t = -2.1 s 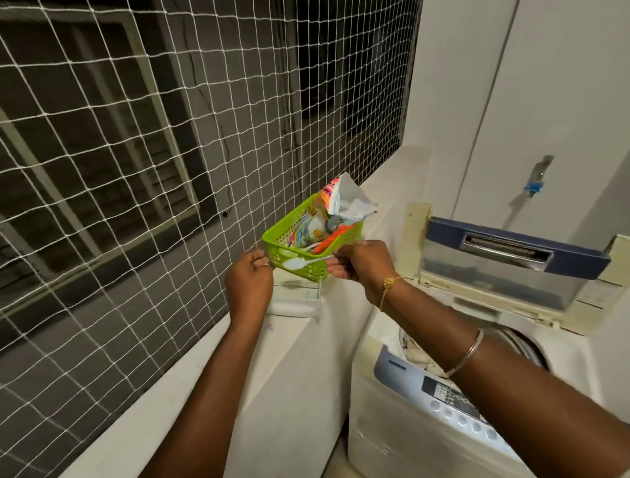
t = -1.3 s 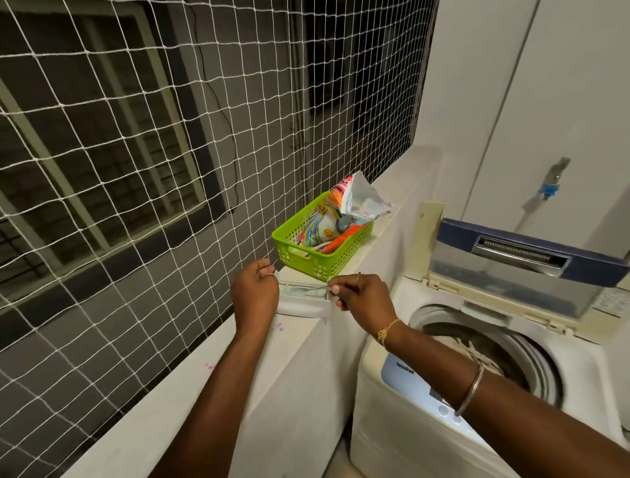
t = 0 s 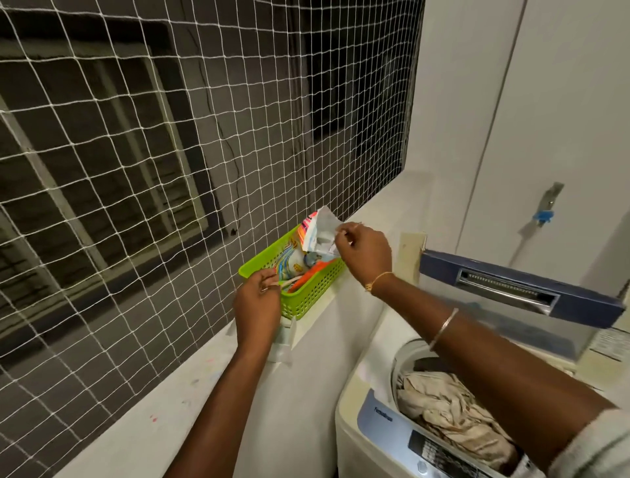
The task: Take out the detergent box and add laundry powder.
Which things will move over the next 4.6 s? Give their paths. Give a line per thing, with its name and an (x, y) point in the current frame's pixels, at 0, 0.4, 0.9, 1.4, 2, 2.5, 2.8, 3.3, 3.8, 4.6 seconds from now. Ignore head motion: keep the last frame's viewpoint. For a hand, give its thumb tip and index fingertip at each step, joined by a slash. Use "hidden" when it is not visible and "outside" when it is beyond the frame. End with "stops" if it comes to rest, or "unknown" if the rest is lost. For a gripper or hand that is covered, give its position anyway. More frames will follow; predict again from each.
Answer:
white plastic spoon: (343, 241) (341, 238) (339, 235) (338, 235) (283, 298) (271, 336) (258, 335) (305, 288) (340, 236) hidden
white detergent drawer box: (281, 342) (281, 342) (281, 342) (281, 342) (281, 342) (281, 342) (281, 342) (281, 342) (281, 342) (268, 336)
left hand: (274, 287)/(280, 273) (275, 293)/(277, 273) (276, 288)/(279, 269) (266, 292)/(271, 271) (240, 305)/(246, 286) (226, 314)/(231, 296) (225, 313)/(231, 295) (231, 306)/(241, 288) (261, 296)/(269, 275) (244, 318)/(233, 296)
right hand: (341, 232)/(338, 232) (325, 242)/(326, 250) (354, 229)/(348, 232) (371, 225)/(364, 227) (316, 295)/(309, 297) (291, 325)/(282, 332) (280, 330)/(273, 327) (346, 282)/(337, 281) (370, 237)/(363, 234) (302, 319)/(305, 315)

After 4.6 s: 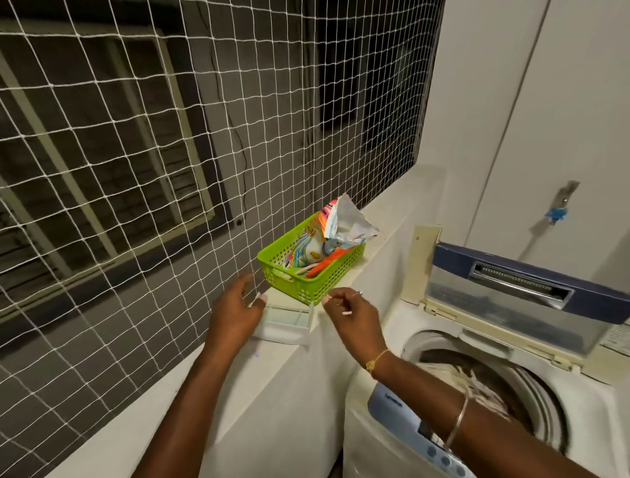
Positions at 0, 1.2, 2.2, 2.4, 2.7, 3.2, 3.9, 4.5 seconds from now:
white detergent drawer box: (282, 322) (352, 329) (476, 357) (475, 366) (472, 374) (468, 377) stops
left hand: (265, 301)/(254, 280) (351, 347)/(329, 305) (484, 350)/(476, 328) (473, 356)/(470, 335) (470, 360)/(464, 341) (468, 359)/(463, 340) (462, 360)/(461, 342) (461, 360)/(459, 344)
right hand: (323, 304)/(325, 300) (364, 353)/(384, 319) (509, 365)/(527, 341) (502, 369)/(520, 350) (496, 373)/(511, 355) stops

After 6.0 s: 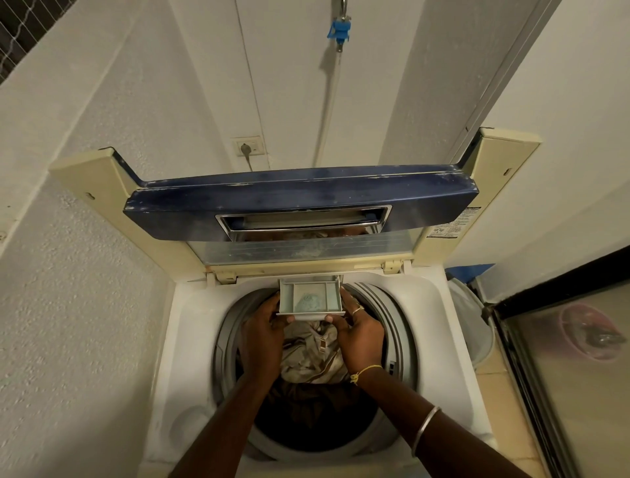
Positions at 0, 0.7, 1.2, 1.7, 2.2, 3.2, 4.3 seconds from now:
white detergent drawer box: (310, 298) (309, 298) (311, 297) (309, 296) (311, 296) (311, 292) (311, 283)
left hand: (289, 317)/(283, 295) (290, 316)/(284, 293) (292, 315)/(286, 294) (293, 316)/(285, 295) (287, 293)/(294, 306) (301, 305)/(298, 296) (289, 282)/(295, 298)
right hand: (331, 315)/(342, 287) (336, 288)/(336, 310) (340, 286)/(337, 305) (340, 282)/(339, 303) (339, 281)/(337, 303) (326, 307)/(330, 293) (333, 275)/(340, 291)

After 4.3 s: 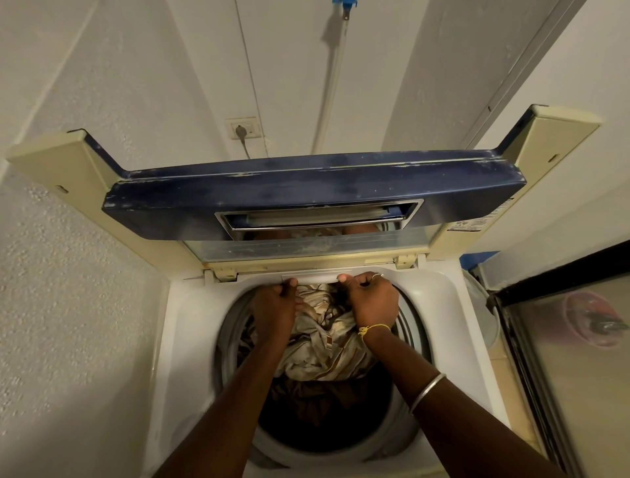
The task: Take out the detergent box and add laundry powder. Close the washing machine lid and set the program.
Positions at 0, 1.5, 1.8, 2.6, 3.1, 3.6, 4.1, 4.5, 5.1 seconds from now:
white detergent drawer box: (317, 278) (315, 311) (318, 315) (318, 315) (318, 315) hidden hidden hidden hidden
blue and cream folding washing machine lid: (315, 214) (315, 214) (319, 221) (318, 210) (319, 217) (326, 276) (329, 351) (327, 350) (326, 342)
left hand: (293, 278)/(300, 294) (295, 332)/(288, 294) (281, 298)/(286, 252) (284, 263)/(300, 218) (285, 266)/(298, 248) (297, 387)/(320, 352) outside outside outside/(320, 464)
right hand: (342, 271)/(349, 287) (337, 334)/(347, 294) (350, 292)/(356, 252) (337, 255)/(331, 218) (337, 267)/(336, 237) (358, 411)/(357, 394) outside outside outside/(344, 465)

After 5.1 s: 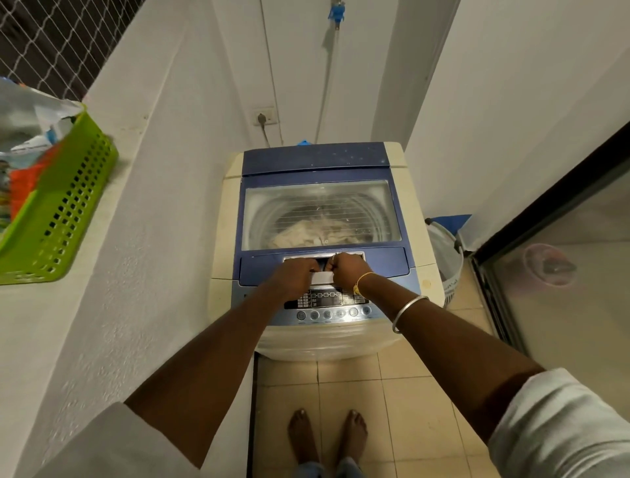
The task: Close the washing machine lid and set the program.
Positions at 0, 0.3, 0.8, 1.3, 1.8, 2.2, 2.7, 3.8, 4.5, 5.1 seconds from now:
left hand: (307, 275)/(316, 271) (309, 271)/(317, 267) (306, 279)/(315, 275) (307, 279)/(317, 271) (308, 279)/(319, 271) (307, 281)/(318, 270) (309, 279)/(320, 268) (308, 279)/(320, 268) (298, 288)/(308, 272) (292, 324)/(285, 296)
right hand: (341, 280)/(330, 274) (341, 279)/(328, 273) (340, 279)/(329, 274) (342, 279)/(331, 270) (341, 277)/(330, 270) (340, 277)/(330, 271) (340, 279)/(329, 271) (340, 280)/(330, 271) (353, 271)/(347, 267) (393, 322)/(387, 306)

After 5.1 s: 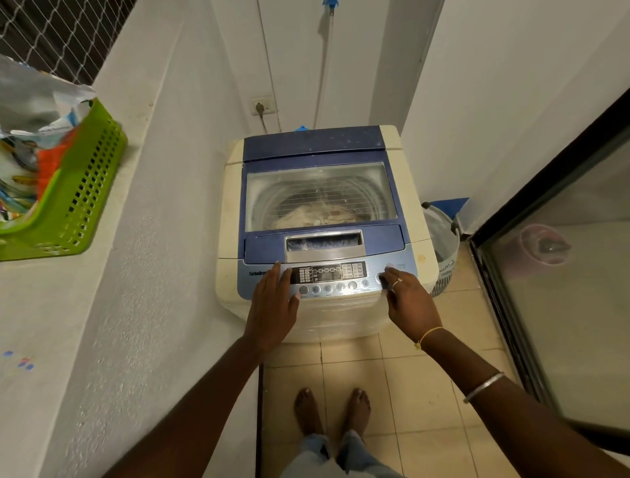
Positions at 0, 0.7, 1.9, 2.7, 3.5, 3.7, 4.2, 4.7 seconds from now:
left hand: (295, 297)/(288, 271) (290, 311)/(278, 282) (308, 321)/(296, 285) (312, 324)/(298, 287) (307, 336)/(292, 292) stops
right hand: (390, 292)/(384, 278) (396, 306)/(385, 279) (348, 326)/(346, 296) (313, 334)/(315, 299) (315, 326)/(305, 285) (315, 329)/(308, 291) (320, 333)/(323, 301) (326, 334)/(328, 299)

